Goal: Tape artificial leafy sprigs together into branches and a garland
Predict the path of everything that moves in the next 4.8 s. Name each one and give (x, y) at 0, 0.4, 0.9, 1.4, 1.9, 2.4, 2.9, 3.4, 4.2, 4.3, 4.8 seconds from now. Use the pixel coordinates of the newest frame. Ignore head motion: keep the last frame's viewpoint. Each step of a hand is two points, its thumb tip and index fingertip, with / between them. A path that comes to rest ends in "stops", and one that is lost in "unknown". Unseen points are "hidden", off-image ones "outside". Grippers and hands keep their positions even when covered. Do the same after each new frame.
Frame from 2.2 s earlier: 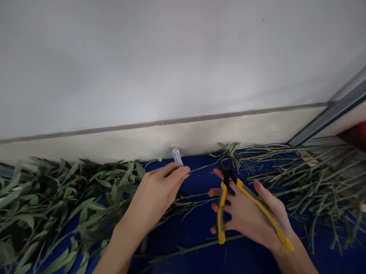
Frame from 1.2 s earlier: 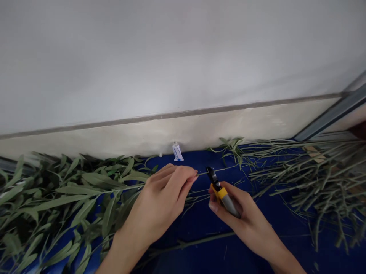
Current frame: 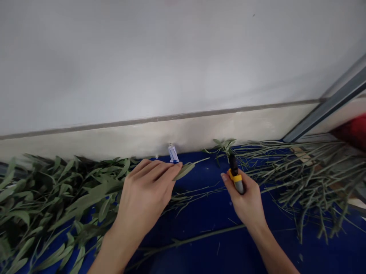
yellow-handled cutting pliers: (236, 178) (236, 176) (229, 182) (219, 183) (218, 188) (214, 190) (215, 191) (220, 189) (228, 180) (226, 181) (220, 183)
artificial leafy sprig: (117, 188) (118, 184) (131, 182) hidden hidden hidden hidden hidden hidden hidden hidden
artificial leafy sprig: hidden (126, 214) (131, 213) (125, 209) (110, 200) (72, 198) (100, 194) (108, 208) (121, 189) stops
left hand: (176, 172)/(185, 168) (179, 185)/(183, 176) (184, 199)/(185, 199) (177, 176)/(187, 172) (174, 176)/(185, 172) (173, 178)/(181, 173) (184, 182)/(192, 179) (191, 186)/(200, 177) (189, 194)/(189, 195) (189, 193)/(189, 196) (177, 167)/(187, 160)
right hand: (223, 174)/(226, 182) (224, 174)/(226, 180) (216, 180)/(216, 180) (207, 184)/(208, 184) (207, 186)/(206, 185) (204, 189)/(203, 185) (205, 190)/(203, 185) (207, 186)/(211, 192) (215, 177)/(217, 180) (214, 178)/(215, 181) (208, 180)/(208, 185)

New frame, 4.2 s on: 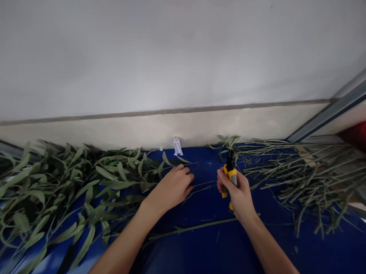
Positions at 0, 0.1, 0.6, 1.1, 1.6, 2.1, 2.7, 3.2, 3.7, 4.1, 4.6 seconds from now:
yellow-handled cutting pliers: (230, 174) (229, 175) (222, 177) (220, 178) (219, 180) (221, 178) (220, 181) (219, 183) (226, 178) (223, 175) (222, 184)
artificial leafy sprig: hidden hidden (131, 207) (129, 206) (127, 206) (132, 196) (130, 182) (126, 183) (116, 183) (133, 183) (133, 183)
artificial leafy sprig: hidden hidden hidden hidden hidden hidden hidden hidden (138, 216) (138, 216) (131, 206)
left hand: (192, 186)/(192, 186) (191, 185)/(191, 187) (182, 159)/(192, 153) unknown
right hand: (218, 170)/(219, 174) (217, 171)/(217, 174) (212, 173)/(211, 178) (210, 176)/(209, 180) (209, 179)/(208, 182) (211, 178)/(210, 180) (210, 182)/(209, 182) (208, 182)/(211, 188) (214, 175)/(219, 184) (213, 175)/(218, 183) (214, 182)/(210, 187)

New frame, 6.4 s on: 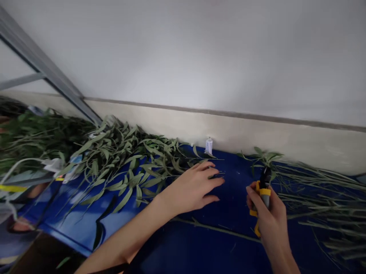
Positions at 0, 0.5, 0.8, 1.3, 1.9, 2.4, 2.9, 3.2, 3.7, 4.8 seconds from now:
yellow-handled cutting pliers: (263, 193) (255, 201) (257, 197) (267, 187) (273, 200) stops
small white and blue glue tube: (209, 146) (209, 146) (209, 146) (209, 146) (209, 146) (209, 146) (212, 150) (216, 143) stops
bunch of artificial leafy sprigs: hidden hidden hidden (169, 166) (169, 166) (163, 172) (157, 179) (158, 179) (155, 178) (146, 126)
left hand: (217, 199)/(225, 183) (206, 197)/(216, 181) (199, 191)/(216, 176) (195, 185)/(212, 170) (190, 187)/(213, 174) (187, 187)/(199, 172) (184, 193)/(196, 174) (185, 194)/(193, 183) (179, 186)/(190, 181) (145, 81)/(151, 77)
right hand: (247, 186)/(250, 188) (235, 192)/(236, 187) (234, 191)/(236, 182) (249, 189)/(251, 179) (238, 179)/(232, 169) (218, 168)/(210, 169) (210, 156)/(212, 156) (212, 148)/(217, 150) (209, 145)/(218, 150) (222, 163)/(222, 169)

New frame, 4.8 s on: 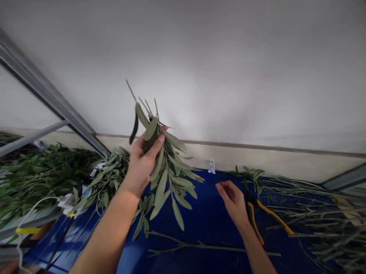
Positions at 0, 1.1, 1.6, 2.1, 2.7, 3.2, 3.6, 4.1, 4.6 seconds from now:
bunch of artificial leafy sprigs: (162, 164) (247, 191) (232, 199) (233, 198) (227, 198) (209, 216) stops
artificial leafy sprig: hidden hidden hidden hidden hidden hidden (222, 179) (221, 180) (215, 191)
small loose leaf piece: hidden (181, 188) (180, 186) (171, 178) hidden hidden hidden hidden hidden
left hand: (166, 139)/(166, 132) (169, 190)/(171, 184) (172, 191)/(182, 184) (164, 180)/(170, 180) (181, 179)/(187, 177) (181, 197)/(183, 195) (199, 206)/(202, 204) (203, 183)/(207, 178) (198, 190)/(196, 191)
right hand: (220, 185)/(221, 190) (242, 195)/(235, 182) (228, 203)/(221, 193) (229, 202)/(222, 192) (225, 202)/(218, 192) (224, 199)/(221, 184) (242, 196)/(239, 192) (237, 170)/(235, 171) (233, 194)/(231, 198)

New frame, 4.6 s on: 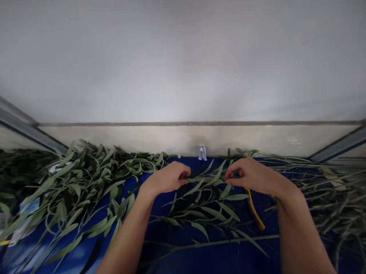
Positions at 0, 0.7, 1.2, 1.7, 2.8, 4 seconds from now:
small white and blue glue tube: (202, 154) (202, 154) (202, 154) hidden (227, 155) (228, 155)
artificial leafy sprig: (207, 180) (200, 168) (192, 151) (177, 155) (191, 155) (193, 155)
left hand: (187, 182)/(186, 183) (175, 169)/(174, 173) (181, 157)/(177, 163) (165, 159)/(163, 163) (177, 157)/(179, 160) (179, 160)/(181, 164)
right hand: (228, 181)/(227, 185) (230, 170)/(228, 133) (222, 143)/(222, 139) (200, 153)/(206, 159) (222, 159)/(219, 151) (223, 159)/(221, 152)

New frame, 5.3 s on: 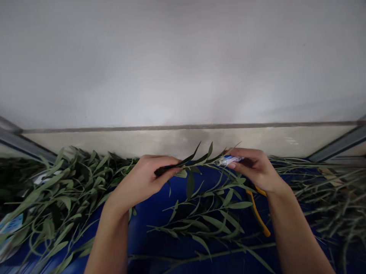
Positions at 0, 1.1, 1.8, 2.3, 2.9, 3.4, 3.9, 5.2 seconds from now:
small white and blue glue tube: (230, 161) (231, 159) (234, 159) (231, 159) (235, 159) (225, 146) (190, 160) (178, 164)
artificial leafy sprig: (193, 164) (194, 166) (192, 165) (193, 167) (192, 166) (165, 150) (151, 151) (133, 157)
left hand: (180, 169)/(184, 172) (180, 171)/(182, 175) (178, 171)/(181, 174) (179, 171)/(182, 176) (178, 172)/(180, 177) (154, 161)/(154, 166) (136, 166)/(139, 168) (118, 172)/(120, 178)
right hand: (226, 165)/(223, 158) (227, 165)/(225, 157) (231, 164)/(228, 155) (228, 165)/(225, 159) (233, 165)/(230, 158) (228, 149)/(233, 144) (195, 158)/(201, 159) (165, 174)/(162, 177)

